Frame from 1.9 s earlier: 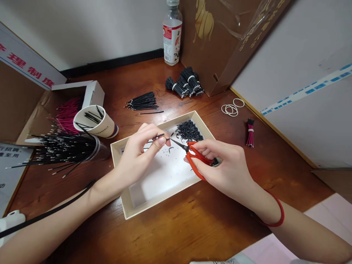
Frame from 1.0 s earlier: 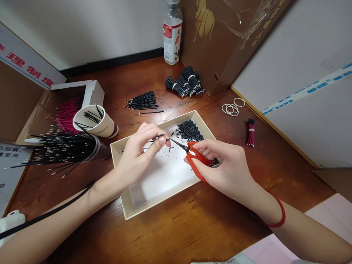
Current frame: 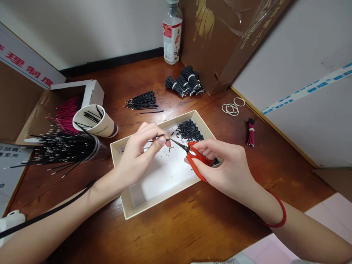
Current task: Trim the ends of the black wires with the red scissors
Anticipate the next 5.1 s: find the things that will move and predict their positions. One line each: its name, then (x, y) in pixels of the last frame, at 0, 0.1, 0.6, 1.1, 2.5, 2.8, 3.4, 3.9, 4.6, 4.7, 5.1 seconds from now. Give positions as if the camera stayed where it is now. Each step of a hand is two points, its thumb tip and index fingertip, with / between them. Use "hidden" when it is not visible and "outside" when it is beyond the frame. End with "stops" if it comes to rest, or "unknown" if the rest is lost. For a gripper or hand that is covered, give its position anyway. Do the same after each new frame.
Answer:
red-handled scissors: (193, 153) (193, 153) (193, 152) (193, 152) (200, 150) (185, 134) (196, 145) (189, 149) stops
left hand: (165, 137)/(168, 149) (166, 137)/(168, 149) (165, 137)/(168, 149) (165, 137)/(168, 148) (168, 137)/(169, 139) (169, 137)/(170, 142) (168, 137)/(167, 136) stops
right hand: (190, 156)/(193, 155) (190, 156)/(193, 155) (189, 156)/(193, 155) (188, 157)/(193, 156) (186, 155)/(197, 151) (172, 145)/(183, 133) (183, 150)/(191, 141) (186, 152)/(191, 151) stops

